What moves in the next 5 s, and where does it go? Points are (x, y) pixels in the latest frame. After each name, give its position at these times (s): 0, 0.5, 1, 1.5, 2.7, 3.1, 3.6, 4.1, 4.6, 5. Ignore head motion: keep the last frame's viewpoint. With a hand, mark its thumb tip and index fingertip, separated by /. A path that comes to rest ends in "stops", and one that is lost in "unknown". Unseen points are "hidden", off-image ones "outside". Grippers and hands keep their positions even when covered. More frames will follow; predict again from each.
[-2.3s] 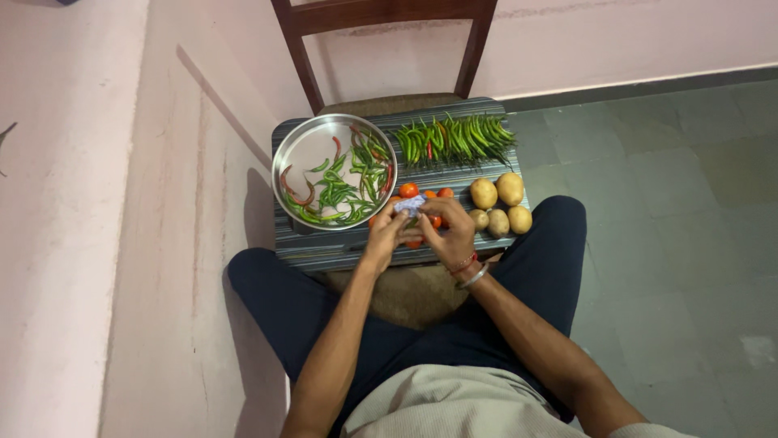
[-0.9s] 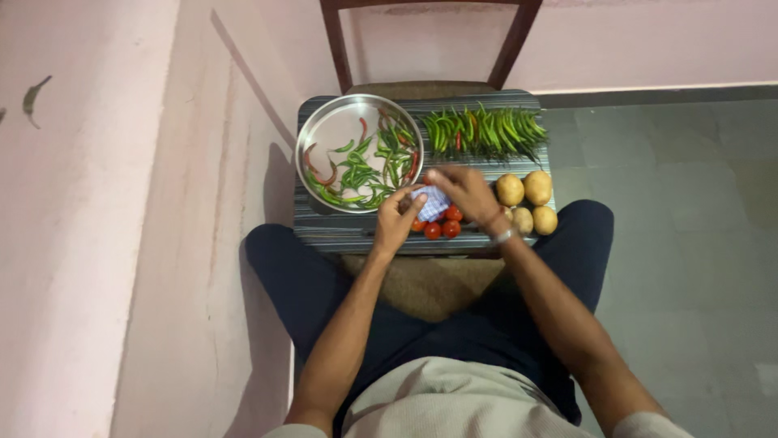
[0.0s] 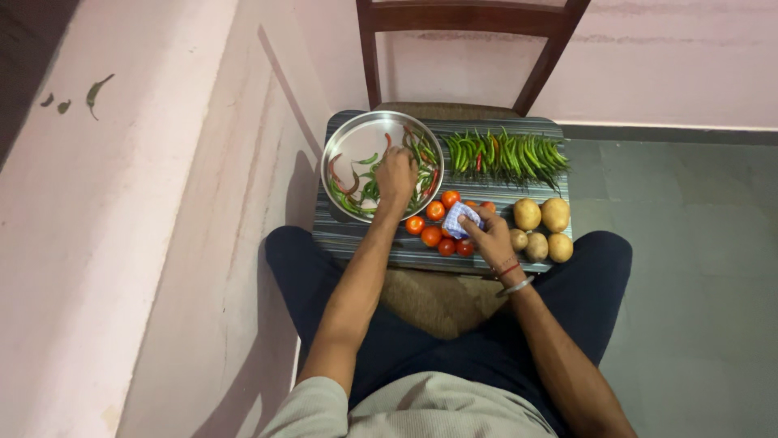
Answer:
green chili: hidden (403, 192) (442, 213) (442, 213) (437, 227) (446, 215) (444, 224) stops
left hand: (414, 161)/(410, 158) (410, 187)/(406, 187) (446, 216)/(444, 209) (443, 215)/(445, 210) (434, 217)/(446, 207) (440, 218)/(451, 209) (448, 223)/(452, 213) (443, 227)/(453, 229) (440, 224)/(452, 211) (440, 226)/(455, 215)
right hand: (462, 219)/(460, 210) (459, 221)/(468, 204) (468, 222)/(474, 200) (462, 224)/(466, 203) (453, 230)/(452, 207) (468, 222)/(469, 200) (463, 223)/(465, 202) (453, 233)/(452, 210) (458, 227)/(458, 204) (466, 216)/(470, 195)

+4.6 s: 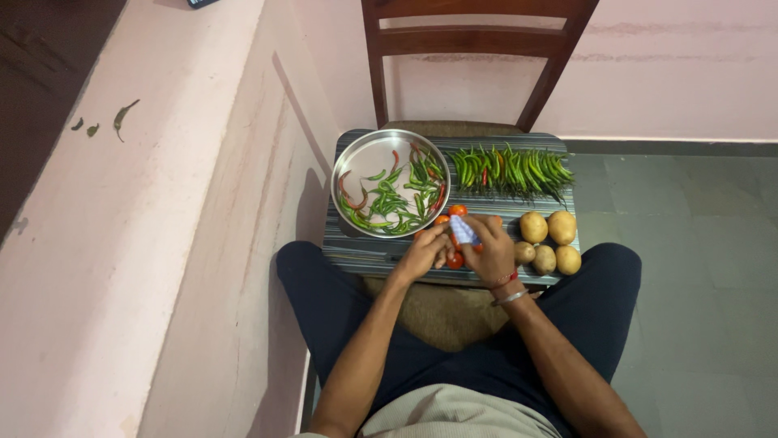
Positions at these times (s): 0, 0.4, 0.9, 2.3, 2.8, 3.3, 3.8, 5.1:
blue and white checked cloth: (463, 231) (472, 220) (465, 222) (449, 222) (455, 227) (479, 224) (477, 228) (465, 232)
green chili: (449, 243) (447, 240) (450, 219) hidden hidden hidden hidden hidden
left hand: (445, 236)/(456, 223) (444, 238)/(459, 226) (456, 236)/(463, 228) (446, 219)/(455, 217) (454, 233)/(441, 217) (450, 219)/(443, 213) (412, 162)/(423, 143) (449, 233)/(452, 217)
right hand: (463, 238)/(462, 216) (470, 227)/(473, 206) (463, 224)/(476, 219) (501, 171)/(510, 170) (469, 210)/(475, 202) (479, 223)/(482, 215) (476, 226)/(479, 216) (466, 239)/(468, 220)

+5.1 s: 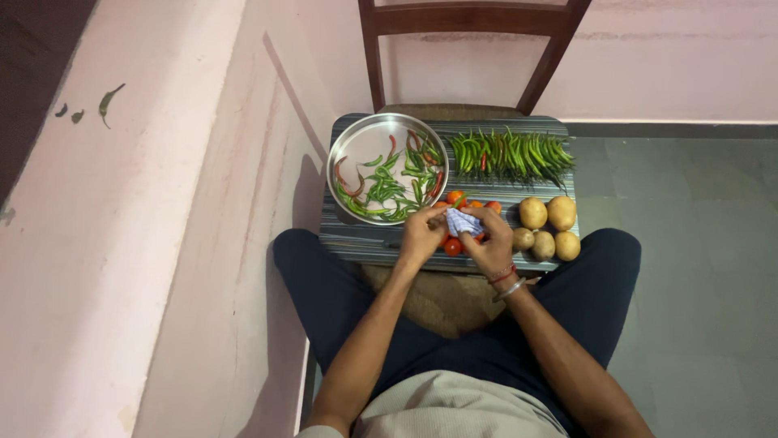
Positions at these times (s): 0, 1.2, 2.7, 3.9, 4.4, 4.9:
blue and white checked cloth: (462, 223) (466, 215) (465, 221) (457, 224) (456, 224) (478, 209)
green chili: (455, 204) (446, 225) (445, 230) hidden hidden (440, 221)
left hand: (447, 222)/(450, 207) (446, 225)/(453, 215) (444, 227)/(455, 224) (444, 235)/(456, 222) (441, 226)/(454, 221) (436, 214)/(444, 204)
right hand: (463, 230)/(465, 210) (466, 224)/(466, 205) (467, 229)/(464, 209) (461, 232)/(458, 211) (460, 232)/(458, 212) (474, 208)/(495, 197)

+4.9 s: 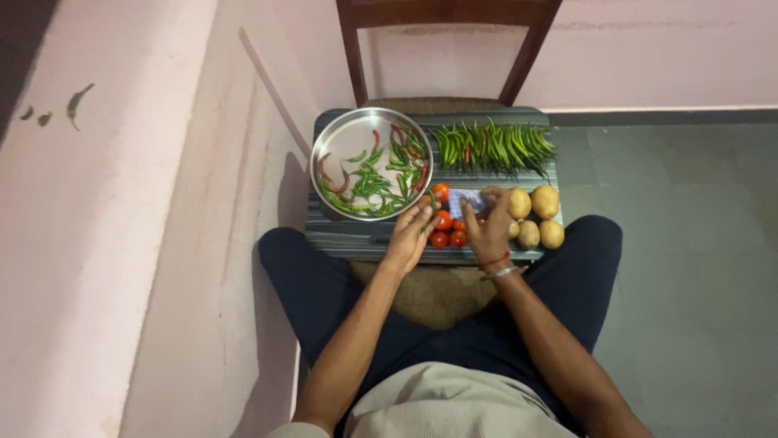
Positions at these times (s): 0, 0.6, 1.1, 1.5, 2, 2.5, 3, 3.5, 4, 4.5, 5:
blue and white checked cloth: (467, 203) (434, 198) (429, 203) (432, 207) (437, 209) (450, 212) stops
green chili: (430, 217) (429, 206) (527, 163) (526, 150) hidden hidden hidden hidden hidden hidden hidden
left hand: (426, 209)/(433, 199) (420, 207)/(429, 198) (419, 203)/(428, 195) (423, 207)/(430, 198) (433, 215)/(427, 199) (438, 217)/(434, 199) (372, 195)/(362, 187) (414, 194)/(400, 189) (400, 188)/(393, 190) (401, 193)/(391, 190) (387, 178)/(381, 174)
right hand: (463, 202)/(483, 190) (428, 223)/(436, 210) (516, 162)/(525, 155) (516, 146)/(521, 143) (489, 176)/(492, 173) (455, 213)/(459, 204) (458, 212)/(463, 201) stops

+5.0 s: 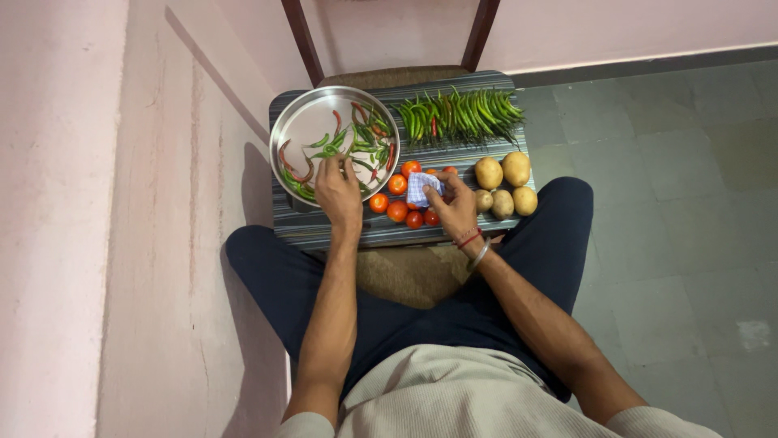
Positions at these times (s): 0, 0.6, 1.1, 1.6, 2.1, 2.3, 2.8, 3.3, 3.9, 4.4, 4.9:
blue and white checked cloth: (422, 189) (415, 186) (421, 180) (420, 177) (415, 186) (418, 186) (408, 197) (418, 184) (418, 189) (410, 199) (418, 215)
green chili: hidden (383, 184) (400, 190) (400, 182) (398, 200) (401, 201) (385, 193) (391, 194) (390, 189) (417, 184) (418, 183)
left hand: (347, 160)/(340, 157) (388, 182)/(391, 177) (402, 191)/(406, 182) (396, 187)/(403, 177) (397, 188)/(406, 187) (403, 196)/(408, 186) (395, 196)/(393, 187) (389, 187)/(391, 187) (378, 184)/(384, 177) (401, 193)/(405, 187) (404, 193)/(420, 194)
right hand: (425, 187)/(430, 176) (421, 193)/(425, 177) (426, 190)/(428, 172) (424, 186)/(426, 168) (423, 196)/(419, 177) (425, 195)/(423, 177) (412, 207)/(409, 189) (423, 195)/(424, 177) (419, 193)/(433, 176) (412, 195)/(416, 182) (415, 198)/(413, 195)

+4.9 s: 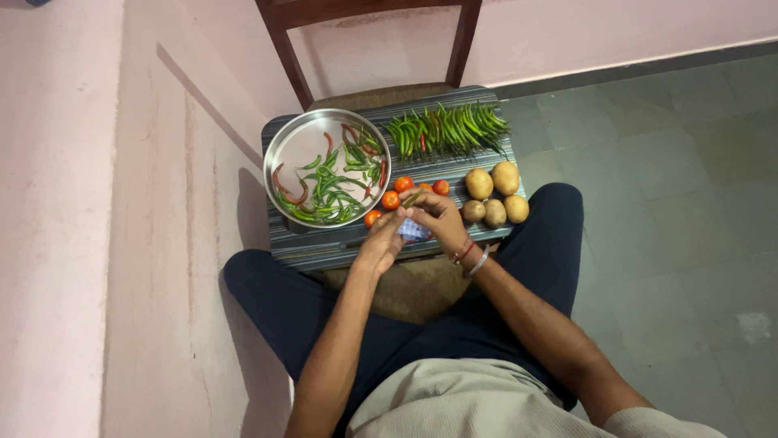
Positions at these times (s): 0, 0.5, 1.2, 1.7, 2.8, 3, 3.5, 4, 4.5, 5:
blue and white checked cloth: (413, 229) (408, 220) (409, 215) (398, 211) (417, 200) (418, 201) (418, 203) (417, 204) (420, 207) (413, 214)
green chili: (411, 198) (483, 128) (489, 126) hidden hidden hidden hidden hidden hidden hidden
green chili: hidden hidden hidden hidden hidden hidden hidden (343, 207) (404, 218) (401, 218)
left hand: (398, 208)/(414, 208) (389, 203)/(407, 204) (402, 216)/(408, 203) (402, 214)/(378, 180) (327, 204)/(315, 193) (336, 214)/(333, 203) (335, 208)/(331, 202) (353, 200)/(348, 193) (402, 213)/(407, 204) (405, 217)/(405, 203)
right hand: (409, 212)/(407, 210) (479, 123)/(487, 120) (480, 112)/(485, 115) (403, 219)/(400, 203) (421, 202)/(421, 192) (421, 202)/(421, 192) (421, 204)/(421, 195) (420, 207)/(421, 194) (417, 211)/(422, 194) (416, 221)/(414, 200)

